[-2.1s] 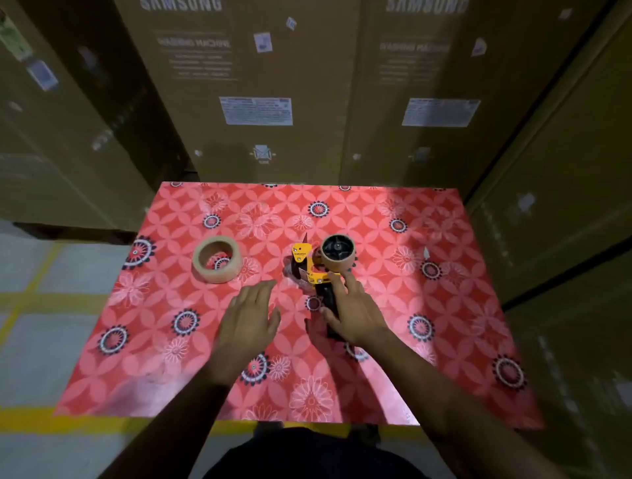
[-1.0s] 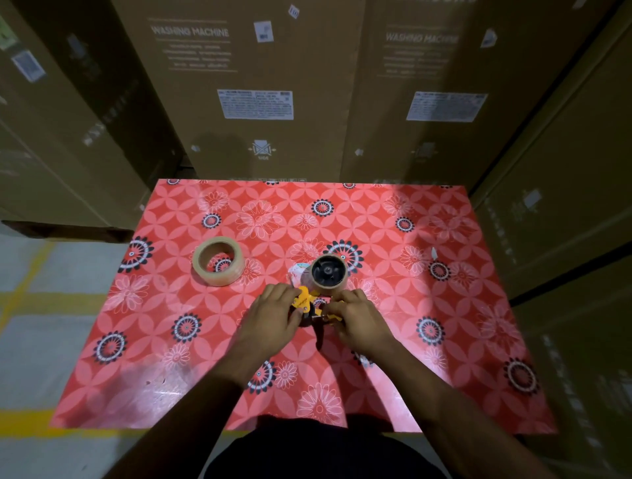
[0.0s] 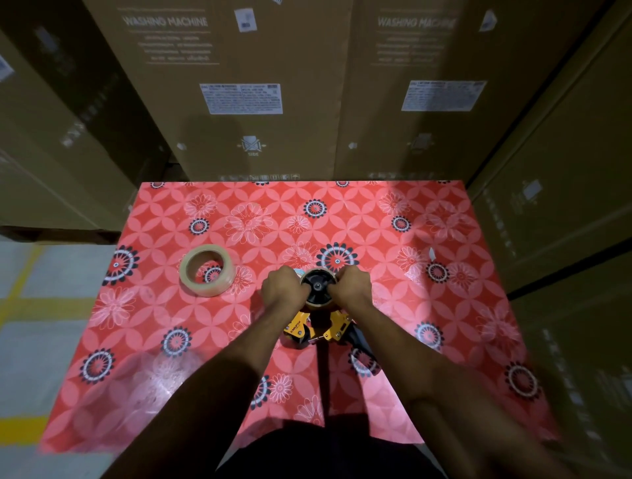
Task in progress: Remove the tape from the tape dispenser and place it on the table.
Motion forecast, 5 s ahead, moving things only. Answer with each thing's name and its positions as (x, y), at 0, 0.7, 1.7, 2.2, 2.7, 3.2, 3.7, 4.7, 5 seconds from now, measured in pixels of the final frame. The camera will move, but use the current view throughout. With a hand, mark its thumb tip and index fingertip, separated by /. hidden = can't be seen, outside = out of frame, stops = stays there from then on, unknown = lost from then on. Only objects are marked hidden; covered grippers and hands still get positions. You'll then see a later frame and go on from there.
left hand: (303, 288)/(295, 292) (303, 288)/(294, 288) (273, 273)/(288, 291) (269, 277)/(293, 296) (269, 277)/(288, 291) (265, 276)/(274, 293) (268, 275)/(272, 293) (272, 275)/(282, 292) (270, 275)/(276, 295)
right hand: (333, 289)/(337, 287) (334, 289)/(341, 284) (337, 290)/(331, 276) (341, 290)/(337, 280) (336, 286)/(334, 275) (334, 291)/(334, 276) (333, 290)/(334, 277) (341, 286)/(340, 275) (337, 287)/(336, 271)

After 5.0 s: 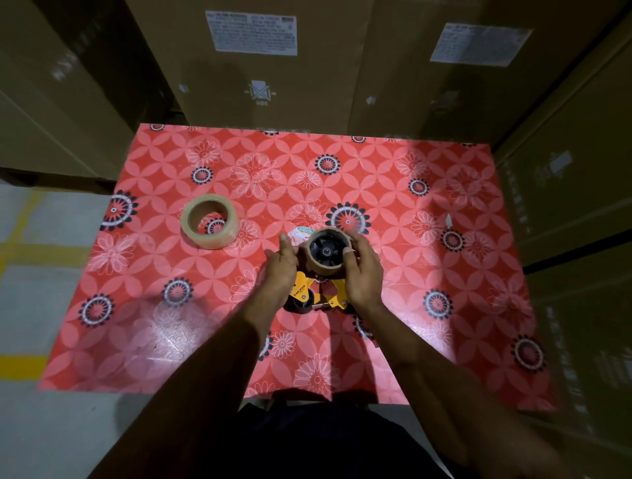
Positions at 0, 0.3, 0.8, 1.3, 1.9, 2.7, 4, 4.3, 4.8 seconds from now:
left hand: (277, 230)/(281, 253) (278, 229)/(283, 249) (280, 230)/(282, 250) (278, 231)/(283, 252) (280, 230)/(284, 251) (284, 231)/(288, 253) (286, 231)/(298, 253) (286, 231)/(293, 254) (286, 233)/(302, 255)

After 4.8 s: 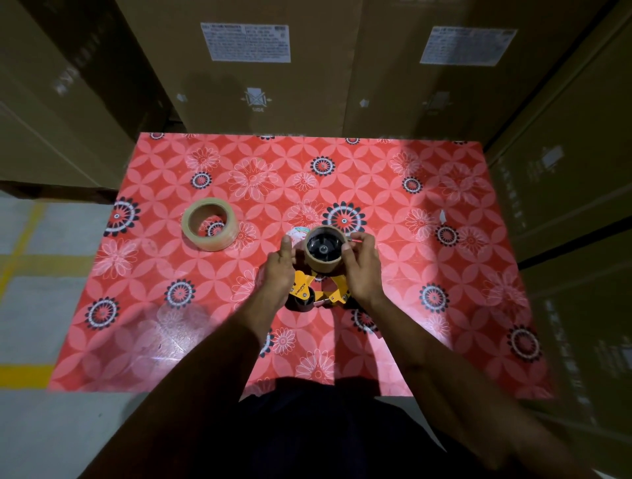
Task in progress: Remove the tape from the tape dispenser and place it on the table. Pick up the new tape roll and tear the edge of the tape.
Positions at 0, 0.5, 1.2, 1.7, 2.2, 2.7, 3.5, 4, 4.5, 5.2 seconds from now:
thin brown tape roll: (324, 249) (323, 249) (323, 248) (321, 248) (322, 247) (323, 247) (324, 247) (329, 247) (321, 254) (378, 216)
left hand: (283, 232)/(300, 255) (280, 232)/(290, 254) (279, 236)/(293, 257) (284, 233)/(293, 249) (283, 236)/(291, 253) (284, 234)/(290, 250) (283, 236)/(289, 252) (288, 234)/(301, 258) (287, 233)/(301, 256) (298, 256)/(303, 247)
right hand: (345, 242)/(347, 238) (342, 243)/(338, 235) (344, 239)/(344, 235) (333, 246)/(338, 237) (333, 247)/(337, 234) (328, 248)/(343, 229) (312, 268)/(335, 232) (312, 257)/(338, 235) (314, 258)/(325, 237) (362, 238)/(393, 222)

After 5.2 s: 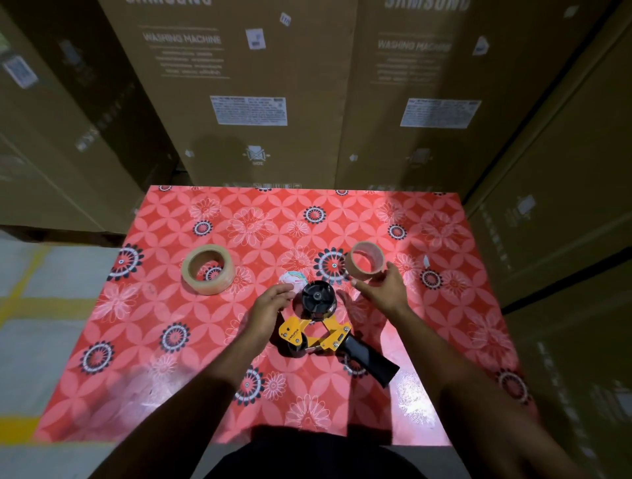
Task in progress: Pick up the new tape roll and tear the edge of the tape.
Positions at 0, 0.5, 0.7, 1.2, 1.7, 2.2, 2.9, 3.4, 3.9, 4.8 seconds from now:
yellow and black tape dispenser: (323, 332) (314, 334) (314, 328) (309, 286) (308, 291) (311, 284) stops
thick clear tape roll: (207, 270) (207, 270) (207, 270) (207, 270) (207, 269) (229, 292) (300, 316) (303, 324) (307, 325) (301, 334)
left hand: (289, 300)/(294, 290) (283, 315)/(279, 316) (275, 309)/(275, 303) (253, 331)/(251, 315) (195, 299)/(212, 265) (229, 285)/(219, 264) (293, 314)/(291, 294) (308, 319)/(302, 301) (306, 320)/(304, 304) (295, 323)/(294, 303)
right hand: (350, 282)/(379, 267) (324, 355)/(309, 325) (317, 344)/(315, 315) (298, 305)/(305, 277) (279, 319)/(280, 292) (268, 295)/(269, 272) (304, 312)/(296, 289) (308, 319)/(302, 300) (313, 314)/(308, 301) (304, 334)/(297, 309)

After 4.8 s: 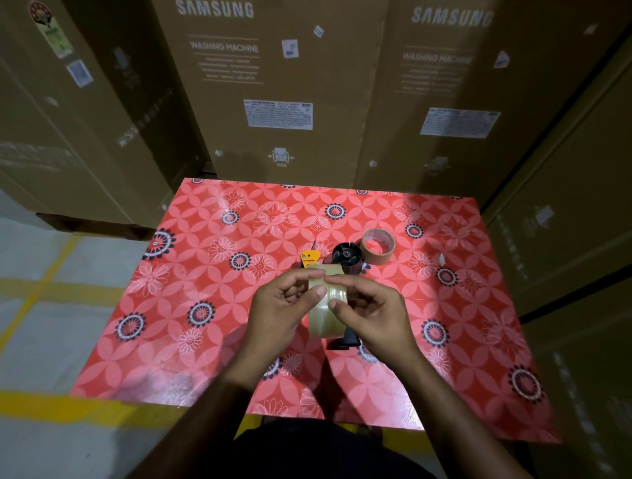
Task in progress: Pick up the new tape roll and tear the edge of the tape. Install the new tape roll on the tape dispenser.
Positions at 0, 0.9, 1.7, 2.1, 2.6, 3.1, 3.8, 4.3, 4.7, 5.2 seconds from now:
thick clear tape roll: (327, 301) (332, 308) (337, 304) (337, 298) (339, 303) (334, 295) (340, 297) (344, 287) (353, 256) (345, 246)
left hand: (322, 290)/(322, 272) (333, 308)/(327, 280) (337, 308)/(336, 272) (334, 300)/(333, 276) (338, 319)/(331, 278) (326, 294)/(330, 290) (324, 271)/(325, 278) (312, 266)/(316, 270) (305, 255)/(307, 253) (299, 281)/(300, 269)
right hand: (331, 299)/(325, 276) (339, 290)/(332, 279) (341, 292)/(338, 276) (341, 296)/(335, 273) (345, 274)/(337, 272) (325, 308)/(327, 286) (325, 300)/(329, 292) (331, 314)/(351, 281) (349, 286)/(363, 230) (342, 271)/(342, 223)

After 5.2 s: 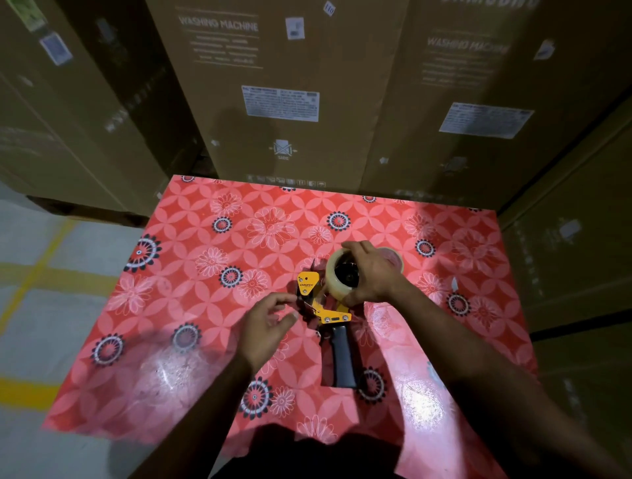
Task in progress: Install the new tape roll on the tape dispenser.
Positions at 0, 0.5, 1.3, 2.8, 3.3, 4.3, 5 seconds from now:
yellow and black tape dispenser: (330, 313) (330, 313) (330, 313) (325, 330) (325, 335) (317, 340) (311, 344)
thick clear tape roll: (348, 275) (342, 277) (337, 289) (343, 292) (342, 293) (341, 292) (337, 295)
left hand: (294, 313)/(296, 300) (289, 324)/(299, 292) (279, 333)/(293, 298) (308, 326)/(311, 320) (304, 333)/(301, 339) (262, 349)/(255, 352) (258, 351)/(252, 351)
right hand: (343, 302)/(346, 244) (337, 303)/(340, 246) (327, 312)/(339, 259) (330, 384)/(326, 328) (343, 386)/(325, 339) (323, 366)/(334, 333) (306, 334)/(321, 323)

